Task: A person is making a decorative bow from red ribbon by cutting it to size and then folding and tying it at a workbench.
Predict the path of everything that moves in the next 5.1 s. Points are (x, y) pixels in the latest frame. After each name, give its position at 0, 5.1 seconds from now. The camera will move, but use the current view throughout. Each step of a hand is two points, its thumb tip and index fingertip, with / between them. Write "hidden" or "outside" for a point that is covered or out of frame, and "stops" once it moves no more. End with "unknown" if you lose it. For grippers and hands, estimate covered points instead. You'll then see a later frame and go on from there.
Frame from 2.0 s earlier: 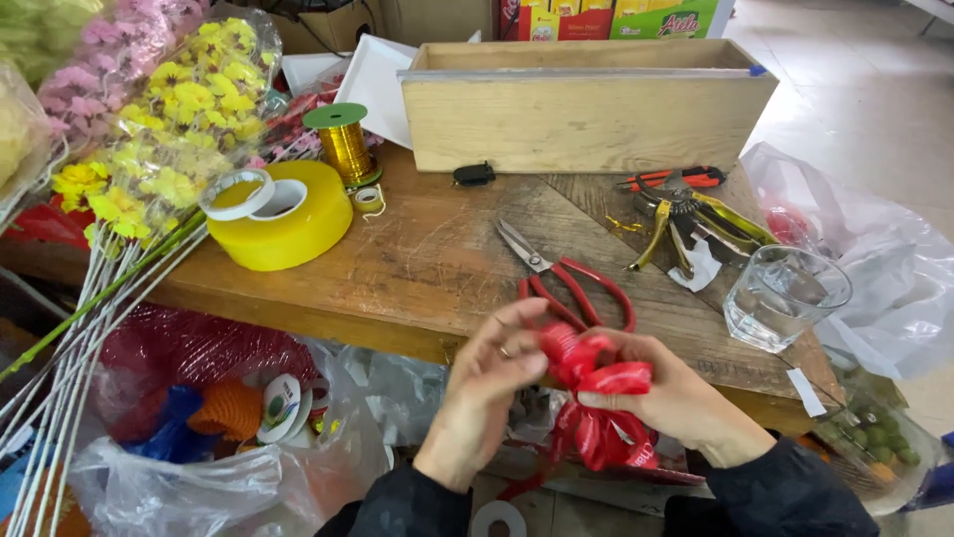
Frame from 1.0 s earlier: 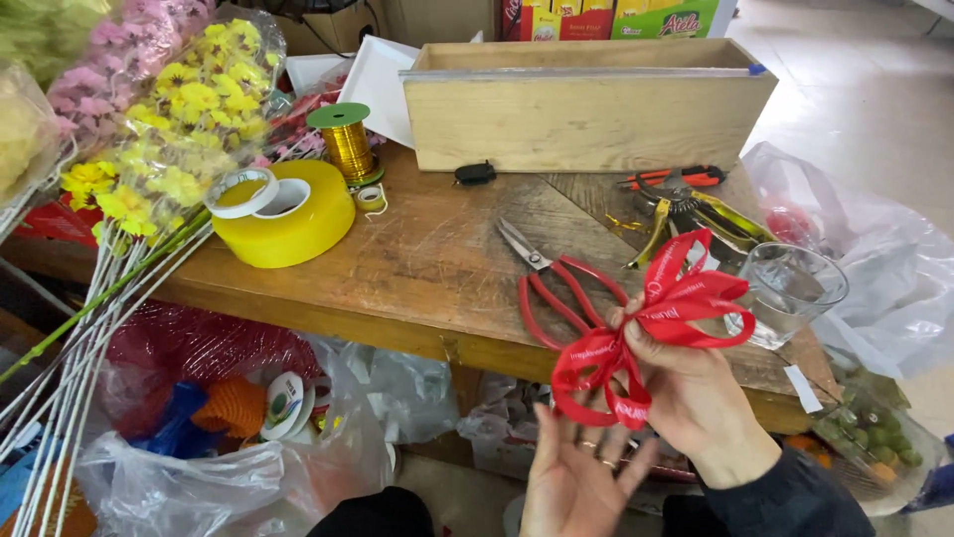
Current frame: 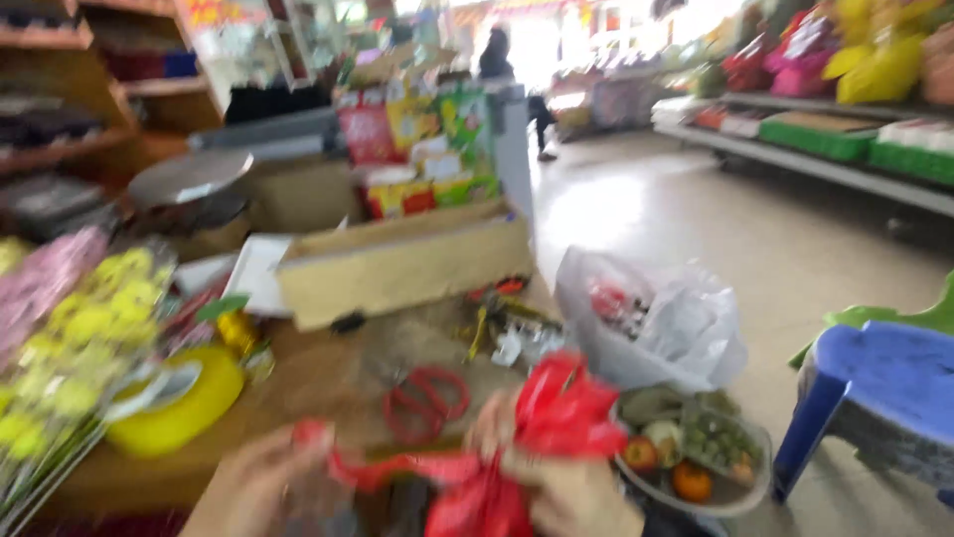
red printed ribbon bow: (519, 455) outside
left hand: (327, 437)/(345, 449) (818, 419)/(855, 403)
right hand: (498, 458)/(510, 444) outside

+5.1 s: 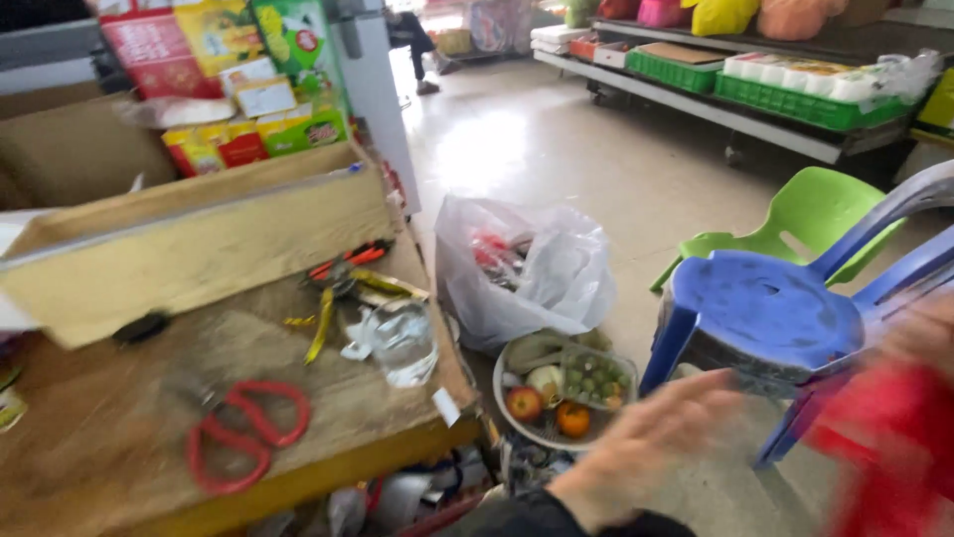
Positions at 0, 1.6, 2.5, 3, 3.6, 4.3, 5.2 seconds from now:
red printed ribbon bow: (894, 447) outside (215, 492) (239, 501) (232, 505) (238, 515) (239, 513)
right hand: outside (219, 525)/(233, 492) (197, 500)/(204, 492) (242, 504)/(235, 490) (234, 505)/(228, 491) (249, 519)/(244, 493) (226, 535)/(234, 520)

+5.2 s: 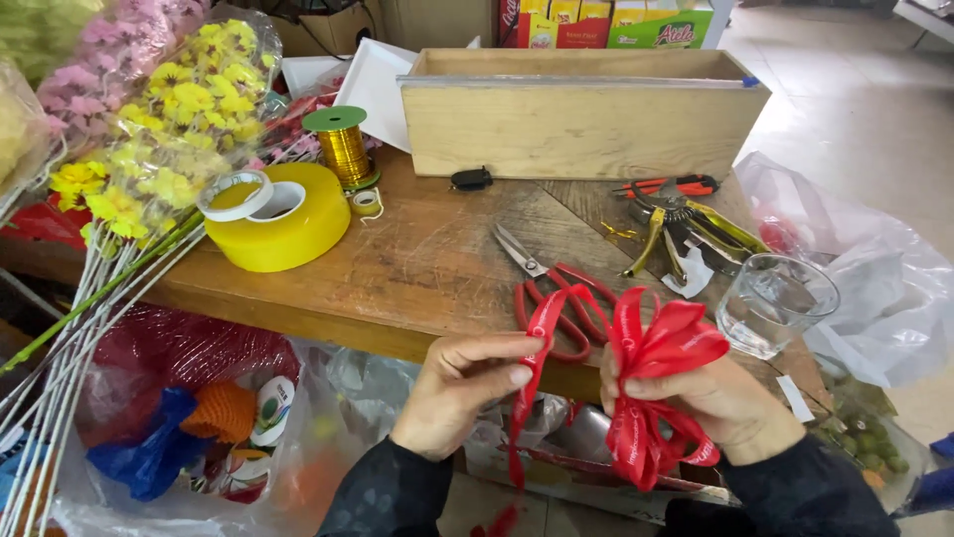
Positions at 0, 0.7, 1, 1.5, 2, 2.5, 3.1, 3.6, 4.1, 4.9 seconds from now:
red printed ribbon bow: (644, 379) (594, 373) (593, 374) (597, 370) (642, 327) (653, 347) (596, 371) (584, 377) (573, 380) (591, 398)
left hand: (528, 374)/(534, 348) (558, 386)/(562, 340) (563, 384)/(567, 338) (561, 378)/(561, 322) (509, 361)/(577, 360) (455, 338)/(456, 311) (520, 370)/(519, 329) (530, 387)/(527, 322) (540, 390)/(532, 328) (491, 357)/(496, 325)
right hand: (624, 391)/(620, 380) (583, 380)/(571, 361) (575, 377)/(558, 360) (578, 369)/(572, 348) (625, 328)/(625, 315) (635, 349)/(640, 329) (577, 378)/(564, 362) (564, 380)/(549, 370) (553, 380)/(537, 361) (578, 405)/(592, 351)

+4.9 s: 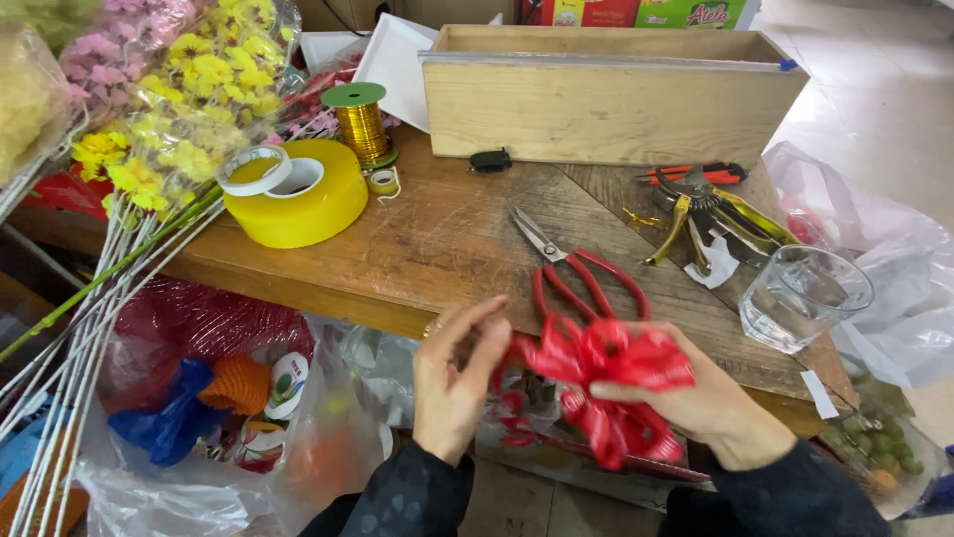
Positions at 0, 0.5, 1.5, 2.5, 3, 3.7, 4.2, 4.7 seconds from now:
red printed ribbon bow: (608, 385) (663, 353) (592, 364) (586, 362) (628, 315) (638, 356) (602, 357) (589, 357)
left hand: (512, 339)/(517, 307) (490, 364)/(495, 353) (543, 379)/(549, 315) (533, 369)/(555, 327) (519, 344)/(589, 351) (465, 325)/(471, 301) (532, 358)/(526, 322) (557, 380)/(555, 329)
right hand: (595, 391)/(611, 338) (649, 366)/(640, 344) (569, 365)/(557, 351) (565, 361)/(561, 340) (622, 315)/(625, 293) (615, 361)/(617, 346) (579, 360)/(575, 344) (572, 358)/(562, 341)

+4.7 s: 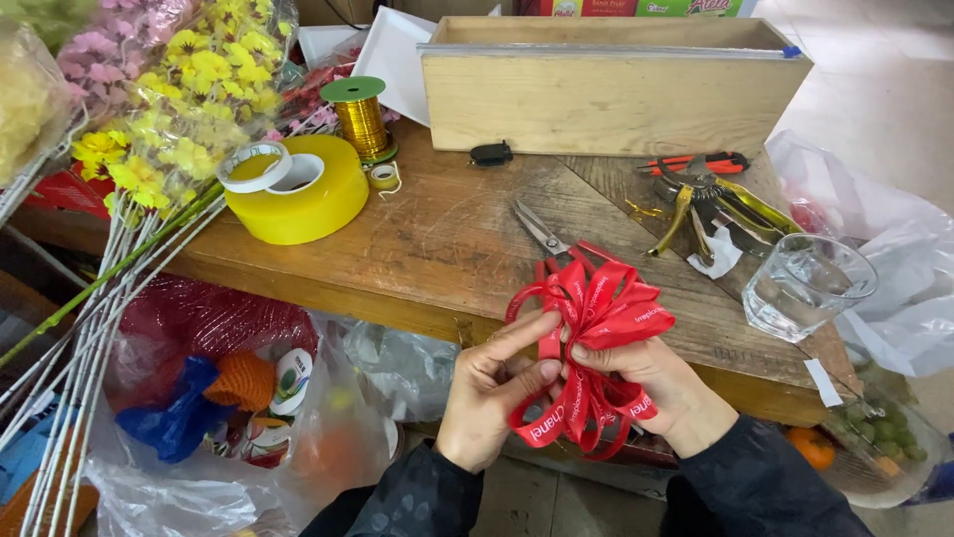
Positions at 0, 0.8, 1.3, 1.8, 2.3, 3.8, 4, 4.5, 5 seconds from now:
red printed ribbon bow: (590, 349) (588, 348) (576, 343) (563, 346) (478, 317) (414, 301) (426, 303) (442, 308) (427, 302)
gold twist tie: (644, 212) (644, 212) (644, 212) (644, 212) (644, 212) (600, 194) (576, 230) (516, 318) (491, 316)
left hand: (559, 372)/(557, 321) (562, 374)/(561, 312) (556, 354)/(545, 347) (547, 355)/(536, 354) (476, 325)/(468, 331) (407, 307)/(401, 311) (419, 313)/(409, 318) (433, 314)/(428, 318) (418, 312)/(415, 317)
right hand: (574, 350)/(564, 334) (574, 346)/(569, 331) (567, 341)/(571, 301) (552, 353)/(564, 304) (593, 286)/(587, 270) (581, 215)/(583, 216) (539, 298)/(541, 301) (543, 290)/(539, 289) (503, 352)/(495, 327)

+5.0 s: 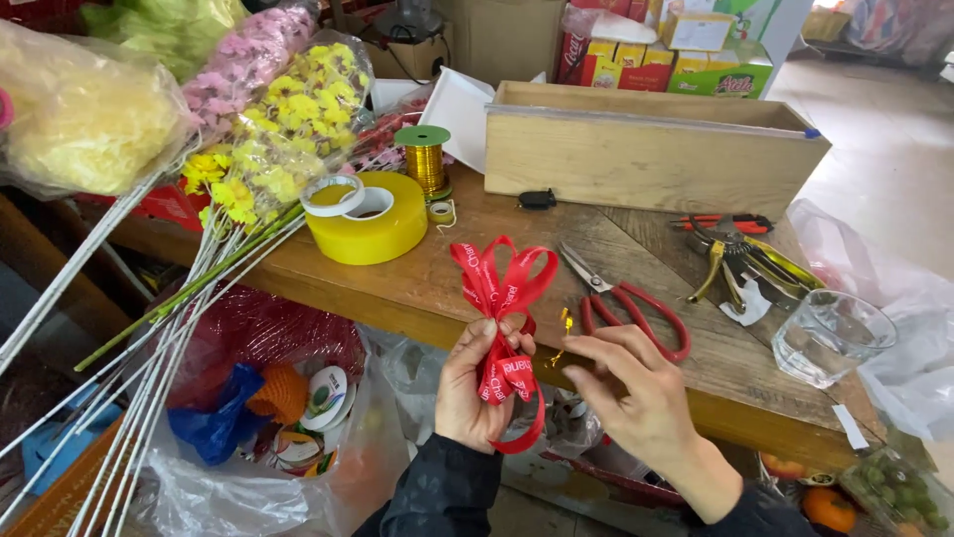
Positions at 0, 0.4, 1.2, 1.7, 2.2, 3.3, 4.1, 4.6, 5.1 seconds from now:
red printed ribbon bow: (501, 321) (500, 323) (519, 333) stops
gold twist tie: (563, 336) (551, 358) (593, 374) (593, 379) (573, 389) (573, 378) (567, 388) (581, 389) (573, 394)
left hand: (492, 329)/(489, 333) (489, 328)/(488, 328) (511, 334)/(509, 341) stops
right hand: (572, 368)/(568, 345) (569, 370)/(564, 364) (576, 378)/(579, 376) (576, 392)/(573, 389) (583, 395)/(571, 395) (581, 387)/(588, 388) (569, 401)/(565, 400) (577, 400)/(565, 384) (588, 399)/(563, 403)

